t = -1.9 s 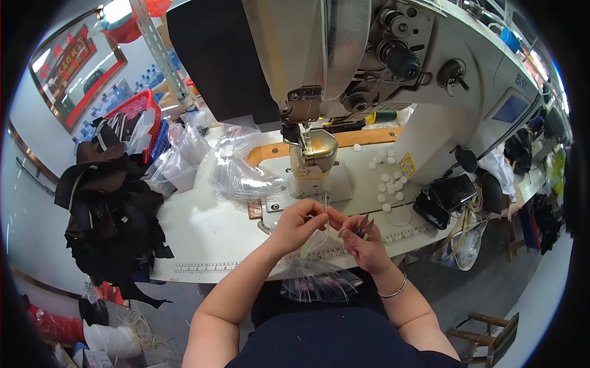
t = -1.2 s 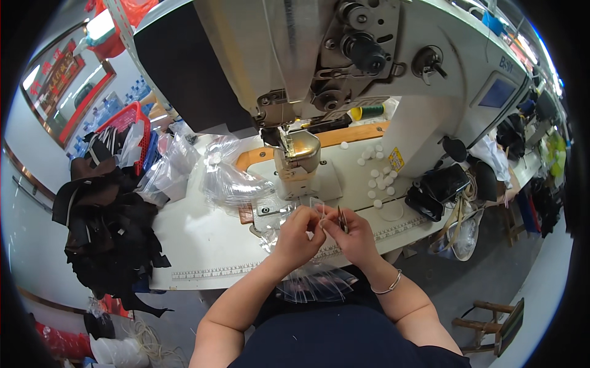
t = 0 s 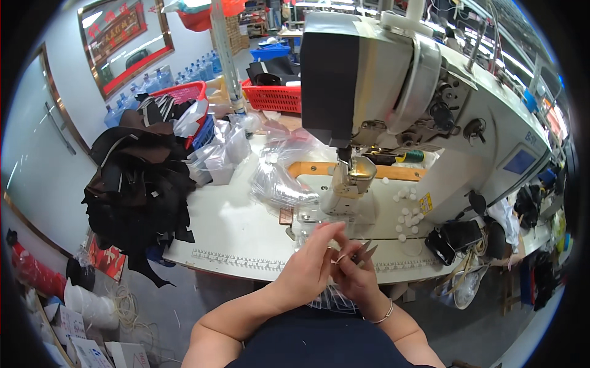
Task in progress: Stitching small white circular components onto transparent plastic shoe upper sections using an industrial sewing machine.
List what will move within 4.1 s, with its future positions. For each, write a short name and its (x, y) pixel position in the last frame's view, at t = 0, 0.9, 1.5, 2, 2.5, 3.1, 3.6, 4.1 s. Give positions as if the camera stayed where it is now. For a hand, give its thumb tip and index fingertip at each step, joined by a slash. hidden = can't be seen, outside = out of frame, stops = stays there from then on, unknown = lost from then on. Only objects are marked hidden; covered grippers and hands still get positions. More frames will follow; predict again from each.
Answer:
metal thread snips: (363, 253) (370, 240) (347, 240) (346, 239) (344, 247) (347, 243) (343, 250) (344, 250)
transparent plastic shoe upper: (318, 241) (329, 251) (326, 255) (324, 254) (326, 256) stops
small white disc: (339, 259) (342, 242) (322, 250) (320, 249) (319, 251) (320, 250) (318, 254) (318, 254)
left hand: (330, 252)/(343, 230) (317, 259)/(322, 246) (319, 257)/(318, 251) (314, 249)/(313, 243) (313, 254)/(314, 241) (306, 252)/(312, 239) (310, 256)/(308, 247) (311, 256)/(309, 249)
right hand: (344, 258)/(345, 257) (347, 244)/(349, 241) (327, 253)/(328, 253) (331, 250)/(327, 249) (329, 256)/(327, 252) (329, 253)/(328, 251) (327, 260)/(327, 257) (327, 261)/(327, 256)

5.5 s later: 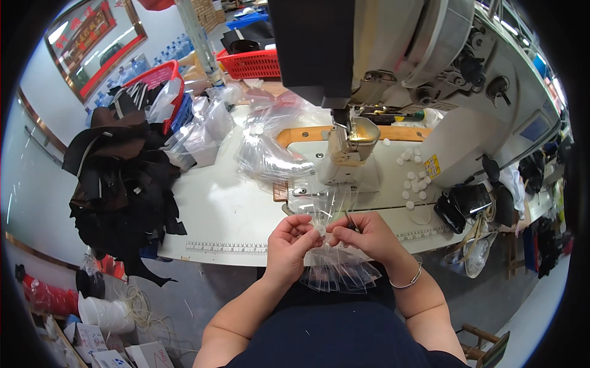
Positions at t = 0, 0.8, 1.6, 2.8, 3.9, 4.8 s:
metal thread snips: (351, 224) (348, 227) (348, 226) (387, 170) hidden (401, 159)
transparent plastic shoe upper: (330, 237) (330, 237) (330, 236) (334, 211) (344, 167) (347, 166)
small white disc: (321, 231) (322, 231) (322, 230) (323, 196) hidden hidden
left hand: (313, 232)/(308, 218) (315, 234)/(314, 228) (317, 236)/(316, 227) (316, 195)/(315, 195) (332, 140)/(333, 142) (334, 140)/(334, 146)
right hand: (335, 232)/(329, 232) (328, 239)/(331, 237) (328, 238)/(329, 237) (377, 171)/(370, 161) (395, 144)/(389, 133) (387, 158)/(388, 158)

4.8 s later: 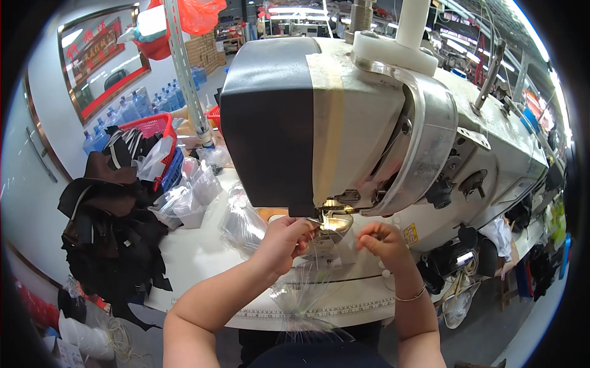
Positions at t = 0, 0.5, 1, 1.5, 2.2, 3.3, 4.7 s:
metal thread snips: (376, 236) (383, 224) hidden hidden (360, 226) (349, 255) (377, 228)
left hand: (311, 222)/(311, 227) (311, 225)/(306, 226) (274, 200)/(268, 196) (309, 223)/(312, 202) (308, 224)/(308, 215) (311, 220)/(314, 223) (297, 216)/(298, 206)
right hand: (362, 235)/(363, 235) (375, 208)/(378, 206) (373, 194)/(378, 181) (357, 246)/(345, 235) (361, 221)/(353, 214) (332, 257)/(329, 262) (364, 212)/(364, 217)

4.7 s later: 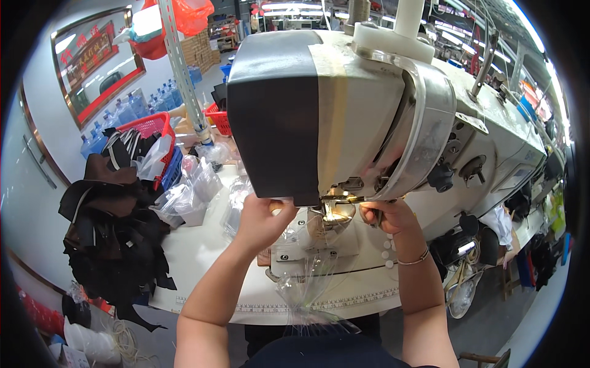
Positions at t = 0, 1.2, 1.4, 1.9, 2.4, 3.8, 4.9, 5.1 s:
metal thread snips: (379, 218) (364, 243) (361, 248) (380, 222) hidden hidden (274, 288) (358, 278)
transparent plastic shoe upper: (324, 232) (330, 235) (327, 234) (327, 236) (326, 236) (323, 220) (281, 301) (286, 296)
small white disc: hidden hidden hidden hidden hidden (321, 187) (266, 292) (270, 293)
left hand: (300, 208)/(300, 198) (310, 210)/(312, 207) (310, 213)/(312, 210) (310, 216)/(308, 216) (309, 215)/(306, 217) (316, 197)/(316, 198) (262, 298)/(254, 273) (264, 300)/(263, 296)
right hand: (365, 203)/(365, 208) (363, 218)/(352, 206) (345, 242)/(352, 237) (360, 228)/(360, 228) (367, 201)/(367, 199) (396, 237)/(388, 231) (285, 295)/(286, 284) (359, 287)/(355, 270)

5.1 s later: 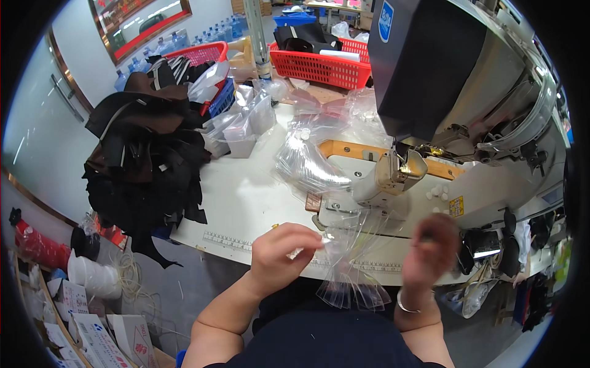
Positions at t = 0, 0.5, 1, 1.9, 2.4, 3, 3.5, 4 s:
metal thread snips: (427, 237) (347, 249) (345, 250) (399, 234) (424, 250) (430, 205) (438, 242) (418, 249)
transparent plastic shoe upper: (343, 245) (342, 260) (340, 265) (306, 132) (329, 145) hidden hidden hidden
small white disc: (326, 239) (329, 253) (329, 257) (287, 113) hidden hidden hidden hidden
small white disc: hidden hidden hidden hidden hidden hidden (418, 235) (400, 244)
left hand: (316, 246)/(319, 241) (319, 250)/(328, 262) (321, 255)/(328, 266) (289, 134)/(287, 127) (331, 143)/(319, 122) (355, 245)/(363, 228) (412, 240)/(418, 228) (396, 242)/(403, 233)
right hand: (428, 246)/(424, 229) (354, 260)/(363, 243) (352, 261)/(356, 246) (391, 234)/(393, 228) (414, 248)/(419, 239) (434, 210)/(435, 208) (419, 238)/(418, 234) (404, 246)/(411, 242)

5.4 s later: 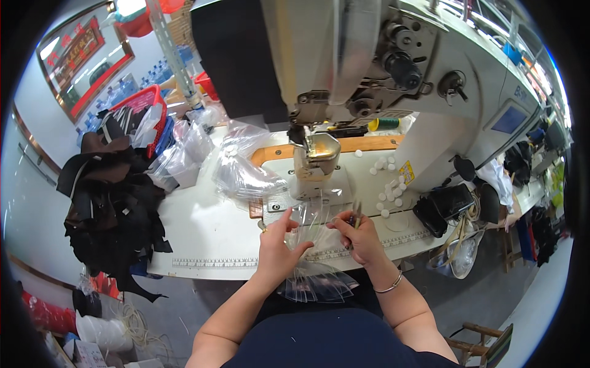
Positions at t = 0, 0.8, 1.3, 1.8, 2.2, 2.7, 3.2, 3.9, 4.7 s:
metal thread snips: (356, 217) (333, 228) (327, 228) (326, 238) (325, 240) (323, 240) (321, 241) (340, 218) (334, 154)
transparent plastic shoe upper: (312, 237) (306, 247) (305, 251) (306, 251) (307, 253) (306, 253) (306, 254) (307, 244) (309, 203)
small white disc: (330, 224) (310, 245) (309, 250) (305, 249) (302, 249) (302, 249) (302, 251) (299, 238) (301, 176)
left hand: (308, 244)/(293, 211) (297, 251)/(300, 244) (299, 249)/(299, 244) (298, 250)/(296, 247) (297, 250)/(295, 247) (297, 251)/(294, 248) (297, 252)/(288, 242) (292, 238)/(291, 236) (289, 173)/(290, 178)
right hand: (336, 223)/(337, 221) (318, 244)/(321, 242) (315, 244)/(313, 245) (313, 254)/(311, 247) (312, 255)/(309, 248) (310, 256)/(307, 249) (308, 257)/(309, 253) (315, 229)/(321, 205) (337, 151)/(327, 141)

